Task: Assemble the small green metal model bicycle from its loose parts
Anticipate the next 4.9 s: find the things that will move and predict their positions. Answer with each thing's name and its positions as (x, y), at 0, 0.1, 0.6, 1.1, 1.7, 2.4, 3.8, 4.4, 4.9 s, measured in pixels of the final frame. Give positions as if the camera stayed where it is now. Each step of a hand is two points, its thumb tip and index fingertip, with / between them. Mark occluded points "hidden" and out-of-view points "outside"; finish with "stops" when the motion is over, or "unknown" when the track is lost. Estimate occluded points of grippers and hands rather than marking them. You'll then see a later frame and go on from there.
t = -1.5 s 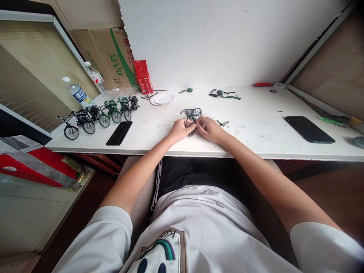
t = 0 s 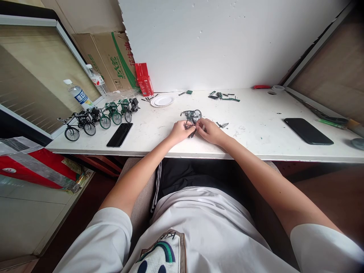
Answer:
right hand: (197, 127)/(197, 129) (197, 127)/(197, 128) (197, 127)/(197, 128) (197, 127)/(197, 128) (197, 127)/(197, 128) (196, 127)/(196, 127) (197, 127)/(195, 125) (198, 123)/(197, 125) (211, 120)/(210, 123)

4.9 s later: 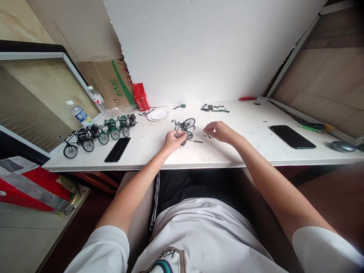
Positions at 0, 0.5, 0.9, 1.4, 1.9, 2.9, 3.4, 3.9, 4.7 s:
small dark screwdriver: (197, 141) (197, 136) (197, 129) (195, 131) (194, 132) (187, 146) stops
left hand: (189, 134)/(185, 134) (185, 131)/(182, 131) (183, 130)/(181, 129) (184, 131)/(182, 130) (183, 132)/(181, 131) (181, 132)/(180, 132) (182, 132)/(181, 131) stops
right hand: (204, 131)/(204, 134) (198, 137)/(197, 138) (197, 129)/(194, 129) (195, 132)/(191, 131) (194, 132)/(191, 133) (172, 192)/(175, 194) (179, 200)/(181, 197) (180, 198)/(179, 198) (177, 200)/(177, 196)

